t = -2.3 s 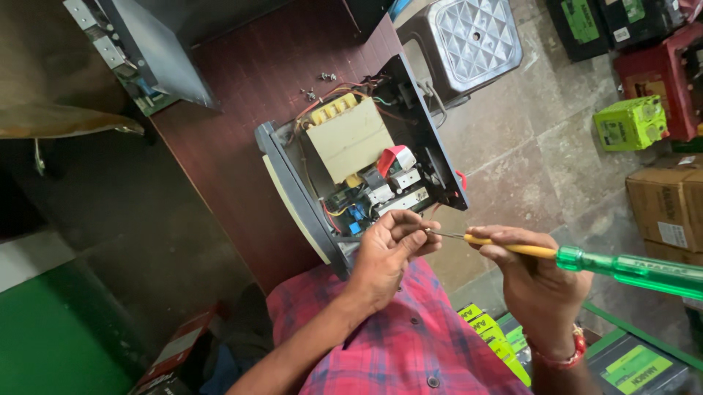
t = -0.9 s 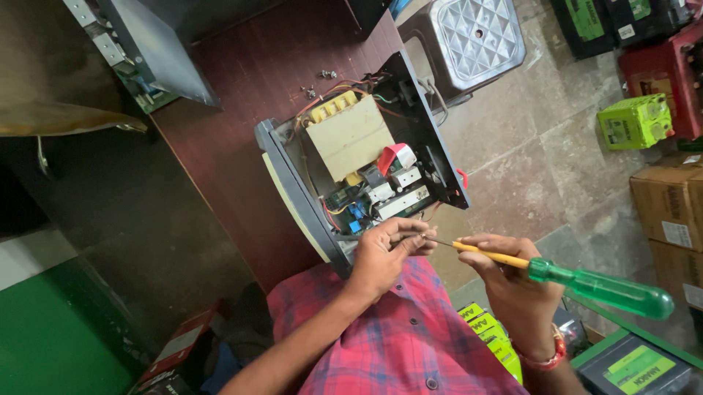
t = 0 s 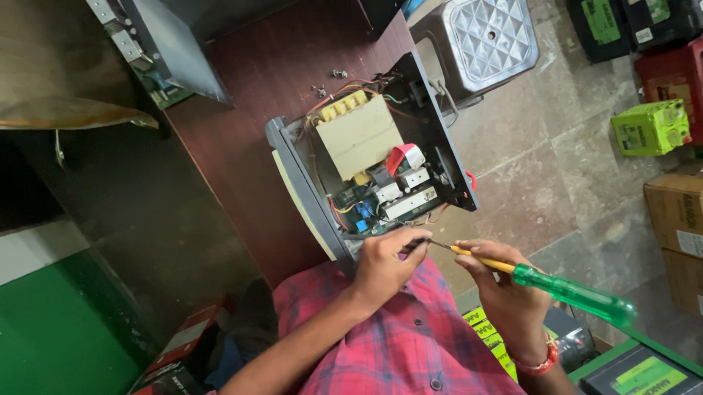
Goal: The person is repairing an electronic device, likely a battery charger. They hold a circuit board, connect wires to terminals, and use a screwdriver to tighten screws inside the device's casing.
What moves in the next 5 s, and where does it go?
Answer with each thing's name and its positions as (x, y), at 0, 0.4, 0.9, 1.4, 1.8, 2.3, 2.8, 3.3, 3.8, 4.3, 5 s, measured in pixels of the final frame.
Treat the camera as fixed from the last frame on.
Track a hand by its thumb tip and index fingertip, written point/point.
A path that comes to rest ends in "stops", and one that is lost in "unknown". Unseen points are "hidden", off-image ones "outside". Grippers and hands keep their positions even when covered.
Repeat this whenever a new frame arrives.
green-handled screwdriver with yellow shaft: (533, 278) (538, 296) (531, 276) (446, 254) (420, 228) (418, 223) (420, 225) (464, 268) stops
left hand: (426, 246)/(427, 231) (428, 253)/(432, 245) (407, 245)/(406, 239) (386, 226)/(382, 220) (386, 222)/(382, 216) (387, 223)/(383, 218) (386, 225)/(382, 218) (439, 214)/(438, 205) (427, 211)/(433, 208) (421, 207)/(422, 206) (419, 210)/(418, 207)
right hand: (465, 260)/(475, 249) (473, 273)/(481, 266) (489, 256)/(487, 253) (442, 236)/(447, 229) (427, 219)/(433, 204) (429, 215)/(432, 207) (430, 221)/(434, 209) (464, 257)/(469, 246) (473, 262)/(477, 253) stops

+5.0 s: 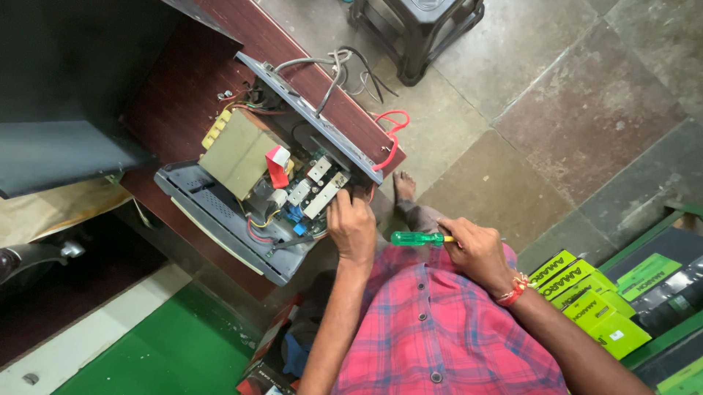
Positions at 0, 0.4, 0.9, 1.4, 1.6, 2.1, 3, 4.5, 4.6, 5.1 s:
green-handled screwdriver with yellow shaft: (432, 239) (430, 238) (438, 232) (436, 230) (436, 231) (436, 230) (437, 229) (425, 210) (419, 204) (441, 210)
left hand: (361, 194)/(359, 192) (361, 194)/(360, 197) (359, 197)/(359, 195) (361, 194)/(359, 187) (364, 191)/(359, 187) (366, 192)/(361, 187) (362, 196)/(362, 198) (364, 189)/(359, 181) (363, 189)/(360, 180) (381, 180)/(371, 181)
right hand: (442, 233)/(440, 223) (443, 234)/(439, 224) (448, 236)/(441, 222) (447, 236)/(442, 221) (447, 235)/(441, 222) (446, 236)/(440, 223) (448, 235)/(443, 222) (400, 212)/(401, 205) (396, 207)/(397, 200) (414, 214)/(419, 208)

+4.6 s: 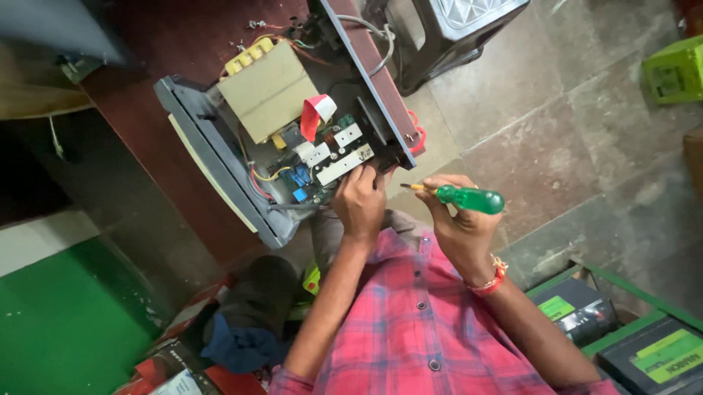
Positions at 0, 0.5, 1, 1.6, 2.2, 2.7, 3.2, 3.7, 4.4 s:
green-handled screwdriver with yellow shaft: (450, 194) (465, 208) (476, 213) (419, 220) (403, 179) (403, 166) (408, 169) (405, 169) (402, 165)
left hand: (377, 172)/(377, 162) (397, 169)/(385, 167) (388, 173)/(384, 171) (397, 219)/(406, 222) (337, 193)/(328, 167) (332, 187)/(329, 163) stops
right hand: (422, 193)/(430, 184) (434, 206)/(444, 200) (447, 212)/(454, 206) (408, 224)/(407, 215) (401, 183)/(402, 179) (403, 173)/(404, 175) (402, 175)/(401, 175) (399, 173)/(399, 173) (400, 172)/(399, 164)

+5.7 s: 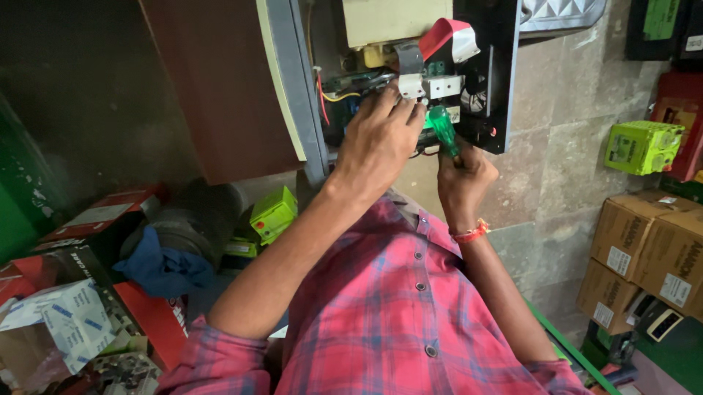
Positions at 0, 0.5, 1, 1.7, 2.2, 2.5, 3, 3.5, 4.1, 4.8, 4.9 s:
green-handled screwdriver with yellow shaft: (447, 138) (446, 136) (447, 135) (446, 138) (446, 138) (447, 136) (446, 140) (472, 160) (538, 191) (541, 170) (541, 169)
left hand: (408, 129)/(417, 102) (409, 127)/(418, 103) (410, 126)/(418, 103) (410, 126)/(419, 104) (411, 126)/(419, 105) (412, 127)/(419, 106) (415, 124)/(421, 107) (411, 129)/(422, 106) (509, 184)/(545, 154) (542, 184)/(579, 162) (542, 185)/(579, 161)
right hand: (446, 146)/(454, 137) (445, 143)/(454, 137) (449, 146)/(456, 135) (446, 143)/(455, 133) (444, 143)/(454, 135) (445, 142)/(454, 132) (445, 145)/(453, 141) (466, 180)/(466, 171) (502, 177)/(520, 172) (496, 155)/(503, 161) (495, 155)/(502, 162)

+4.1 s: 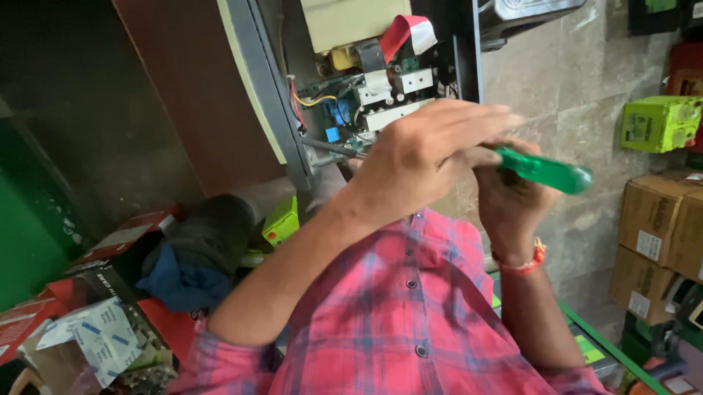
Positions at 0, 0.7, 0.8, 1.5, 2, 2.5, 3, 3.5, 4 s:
green-handled screwdriver with yellow shaft: (516, 163) (513, 140) (513, 140) (517, 149) (513, 152) (512, 154) (512, 154) (509, 153) (519, 161)
left hand: (475, 156)/(503, 119) (510, 153)/(541, 124) (510, 153)/(541, 123) (521, 160)/(566, 129) (519, 168)/(568, 139) (519, 165)/(555, 144) (526, 167)/(562, 144) (526, 172)/(567, 143) (520, 169)/(569, 145)
right hand: (480, 154)/(496, 147) (473, 133)/(480, 138) (472, 134)/(480, 139) (464, 143)/(487, 121) (463, 148)/(488, 118) (461, 133)/(490, 107) (459, 139)/(490, 104) (459, 133)/(487, 100) (470, 131)/(492, 98)

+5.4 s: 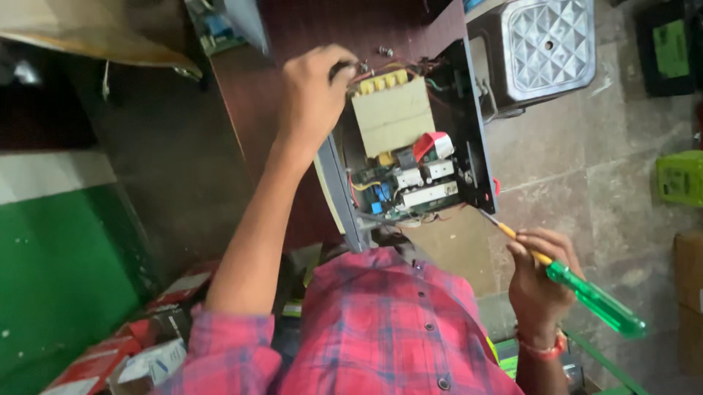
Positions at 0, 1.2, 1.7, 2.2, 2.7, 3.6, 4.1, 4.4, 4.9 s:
green-handled screwdriver with yellow shaft: (565, 275) (561, 295) (431, 288) (425, 214) (452, 169) stops
small metal screw: (361, 66) hidden (408, 280) (379, 267) (345, 251) (363, 238) (387, 249) (393, 251) hidden
left hand: (353, 68)/(353, 60) (374, 117)/(370, 111) (412, 278)/(416, 272) (377, 270)/(378, 262) (341, 248)/(340, 241) (358, 243)/(360, 235) (385, 252)/(389, 254) (386, 249)/(390, 244) (375, 179)/(376, 176)
right hand: (512, 238)/(524, 239) (526, 277)/(525, 268) (434, 292)/(427, 279) (432, 237)/(433, 228) (447, 192)/(457, 180) (405, 229)/(408, 217) (391, 260)/(388, 248) (400, 260)/(399, 250) (403, 240)/(402, 234)

